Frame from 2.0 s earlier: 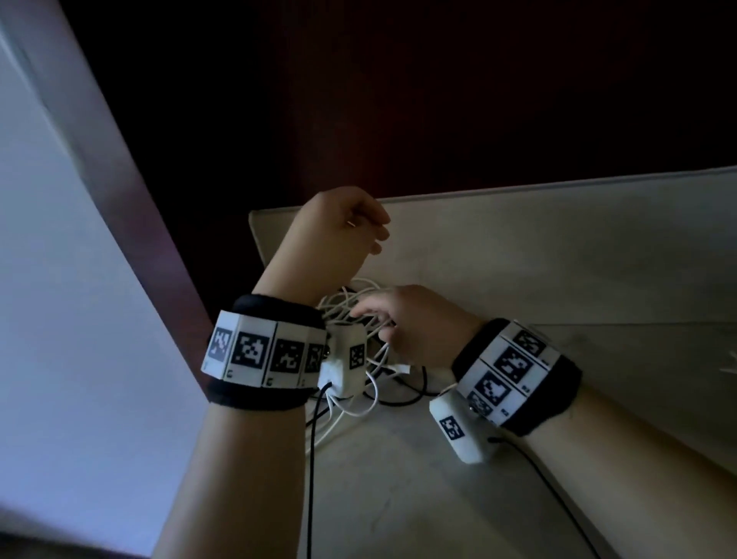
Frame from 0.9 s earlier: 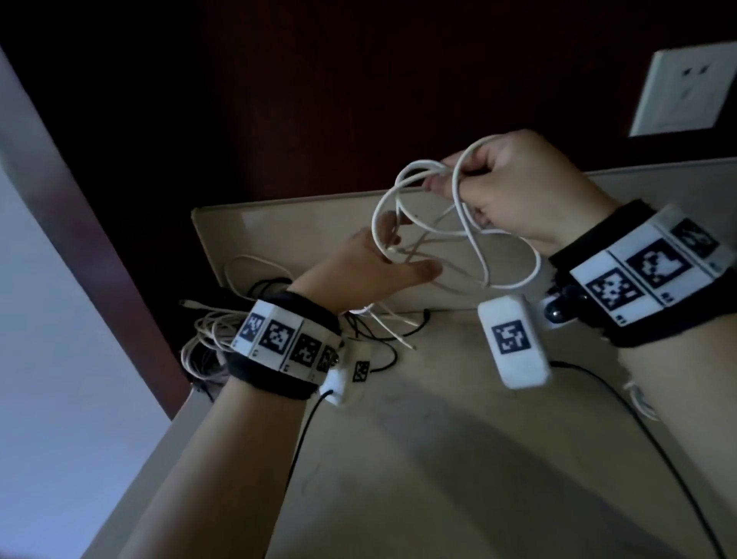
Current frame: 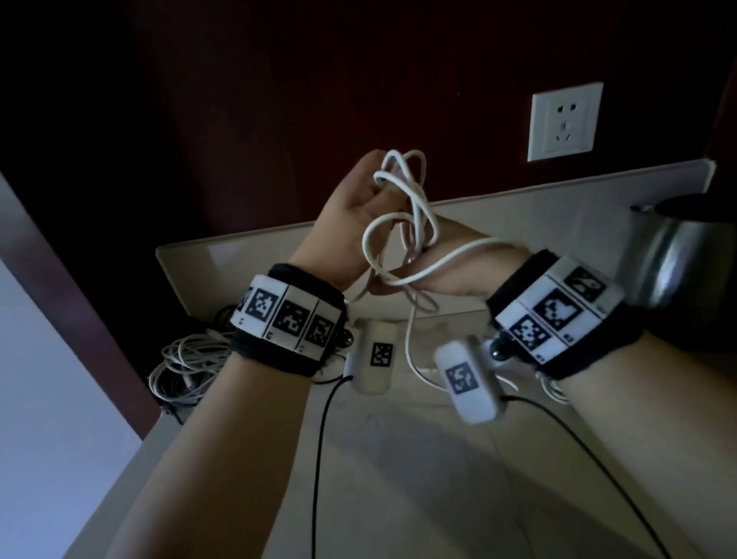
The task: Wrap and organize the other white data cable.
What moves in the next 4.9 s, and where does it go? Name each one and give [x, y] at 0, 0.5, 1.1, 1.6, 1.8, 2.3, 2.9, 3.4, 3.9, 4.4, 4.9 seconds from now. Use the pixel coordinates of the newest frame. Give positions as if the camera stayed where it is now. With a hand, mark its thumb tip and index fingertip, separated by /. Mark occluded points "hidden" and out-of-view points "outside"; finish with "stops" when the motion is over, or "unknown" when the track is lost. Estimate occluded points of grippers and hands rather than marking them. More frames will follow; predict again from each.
white data cable: [407, 221] [391, 217] [419, 213] [403, 330] [392, 325] [409, 287] [417, 305] [431, 224] [397, 233] [339, 203] [325, 218]
left hand: [407, 179]/[407, 188] [384, 205]/[396, 180] [336, 341]/[338, 332] [340, 263]/[349, 280] [348, 259]/[354, 271] [396, 256]/[401, 256] [320, 288]/[324, 304] [371, 223]/[385, 227] [362, 251]/[370, 279] [300, 213]/[307, 217] [302, 201]/[335, 205]
right hand: [362, 296]/[372, 241] [353, 237]/[354, 222] [407, 224]/[408, 224] [410, 343]/[432, 336] [408, 305]/[424, 313] [360, 307]/[362, 326] [443, 181]/[437, 191] [328, 286]/[329, 298] [364, 218]/[350, 234] [378, 237]/[407, 189] [375, 293]/[368, 294]

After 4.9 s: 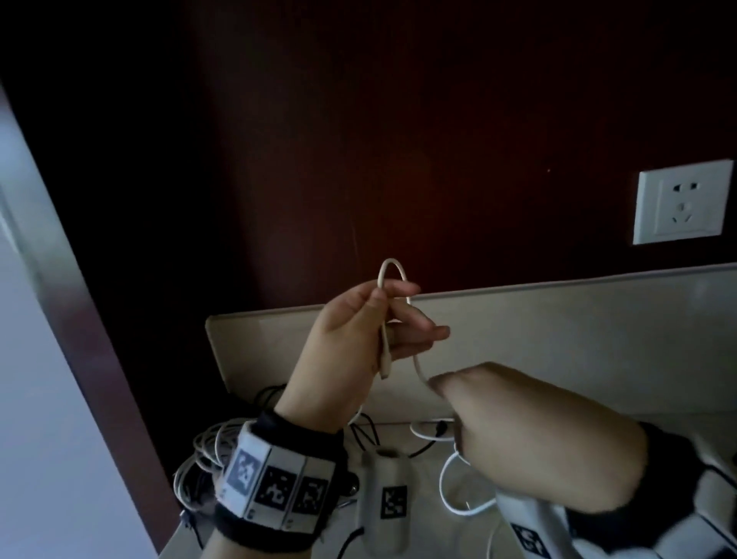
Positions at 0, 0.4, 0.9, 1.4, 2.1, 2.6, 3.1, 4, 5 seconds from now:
white data cable: [401, 305] [423, 320] [418, 328] [420, 357] [381, 306] [439, 324] [346, 324] [385, 335] [413, 309]
left hand: [377, 287]/[416, 294] [411, 311]/[437, 334] [389, 326]/[403, 353] [398, 320]/[390, 345] [328, 286]/[326, 300] [431, 316]/[433, 348] [333, 283]/[346, 314] [348, 298]/[343, 320] [411, 308]/[421, 345]
right hand: [458, 404]/[446, 401] [427, 381]/[405, 401] [459, 301]/[456, 314] [441, 309]/[417, 319] [466, 355]/[454, 375] [418, 407]/[419, 423] [448, 355]/[446, 377] [436, 328]/[434, 339] [413, 381]/[419, 395]

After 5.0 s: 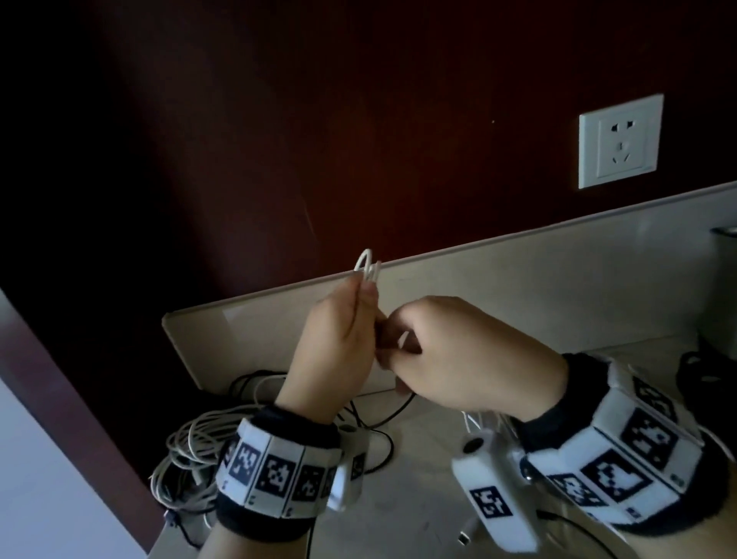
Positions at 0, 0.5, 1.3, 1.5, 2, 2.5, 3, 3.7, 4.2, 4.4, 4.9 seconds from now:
white data cable: [368, 277] [358, 299] [384, 327] [390, 335] [386, 341] [367, 343] [321, 321] [273, 304] [242, 300] [278, 299] [369, 326]
left hand: [367, 276]/[381, 311] [335, 273]/[353, 302] [367, 307]/[362, 290] [388, 322]/[397, 302] [397, 363]/[450, 289] [378, 363]/[418, 287] [324, 326]/[344, 272] [275, 314]/[282, 256] [256, 318]/[237, 247] [301, 330]/[298, 256] [421, 384]/[421, 340]
right hand: [376, 348]/[385, 361] [369, 329]/[379, 342] [400, 303]/[404, 304] [405, 304]/[407, 306] [388, 302]/[396, 268] [394, 275]/[401, 274] [382, 302]/[379, 343] [460, 347]/[460, 338] [395, 343]/[392, 367] [384, 352]/[370, 377] [365, 331]/[394, 309]

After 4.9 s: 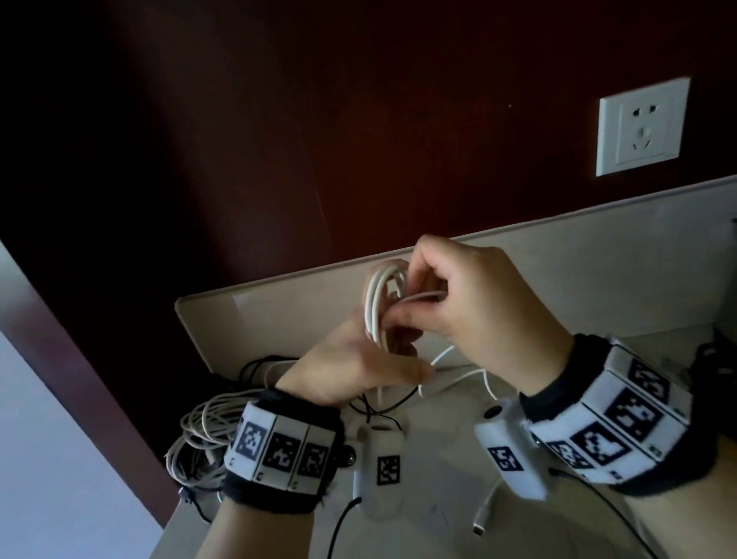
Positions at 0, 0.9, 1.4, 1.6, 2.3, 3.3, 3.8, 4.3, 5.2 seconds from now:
white data cable: [382, 311] [375, 315] [309, 292] [316, 291] [217, 288] [313, 298] [368, 306] [263, 286] [344, 293]
left hand: [434, 369]/[434, 326] [394, 360]/[443, 282] [327, 299]/[316, 245] [337, 304]/[322, 243] [254, 299]/[211, 259] [338, 312]/[338, 273] [382, 340]/[414, 264] [281, 296]/[260, 268] [386, 302]/[382, 304]
right hand: [379, 315]/[408, 295] [394, 270]/[425, 338] [417, 305]/[417, 338] [396, 306]/[401, 343] [405, 332]/[411, 361] [395, 294]/[390, 309] [389, 302]/[418, 360] [405, 318]/[430, 358] [361, 342]/[354, 356]

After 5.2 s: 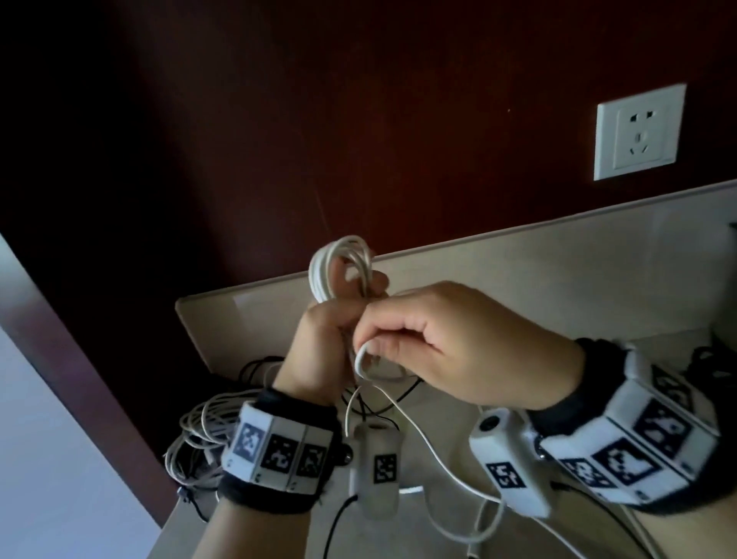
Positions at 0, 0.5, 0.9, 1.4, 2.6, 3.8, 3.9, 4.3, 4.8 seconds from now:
white data cable: [343, 294] [371, 305] [316, 292] [370, 304] [320, 284] [374, 301] [371, 300] [364, 302] [305, 297]
left hand: [385, 304]/[380, 305] [439, 324]/[432, 310] [341, 317]/[356, 290] [393, 341]/[423, 279] [360, 325]/[362, 285] [403, 353]/[425, 344] [400, 345]/[428, 331] [402, 311]/[412, 302] [320, 310]/[317, 294]
right hand: [359, 343]/[352, 357] [373, 288]/[365, 306] [394, 309]/[390, 327] [403, 285]/[413, 348] [366, 354]/[348, 376] [360, 319]/[396, 335] [365, 306]/[390, 331] [394, 277]/[392, 284] [411, 302]/[407, 332]

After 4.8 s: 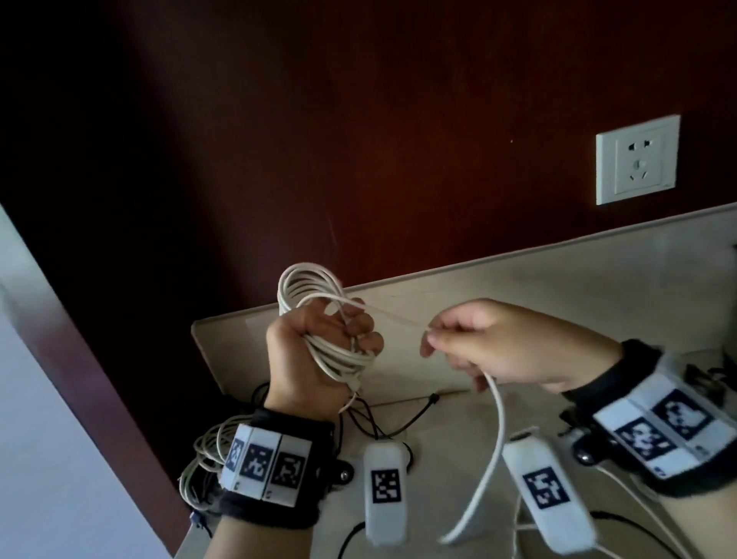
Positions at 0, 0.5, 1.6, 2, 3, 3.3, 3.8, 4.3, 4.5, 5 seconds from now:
white data cable: [325, 320] [373, 327] [317, 316] [261, 307] [380, 341] [330, 323] [391, 338] [393, 336] [392, 329] [284, 306]
left hand: [341, 334]/[337, 318] [390, 347]/[401, 295] [341, 324]/[349, 300] [289, 319]/[269, 303] [402, 367]/[413, 336] [348, 332]/[344, 320] [408, 353]/[419, 311] [421, 361]/[455, 318] [423, 355]/[427, 325] [318, 324]/[311, 300]
right hand: [426, 325]/[423, 354] [422, 295]/[436, 346] [418, 336]/[406, 327] [453, 372]/[432, 385] [396, 322]/[422, 322] [425, 347]/[430, 382] [442, 293]/[440, 333] [414, 295]/[435, 378] [403, 306]/[440, 380] [443, 354]/[434, 383]

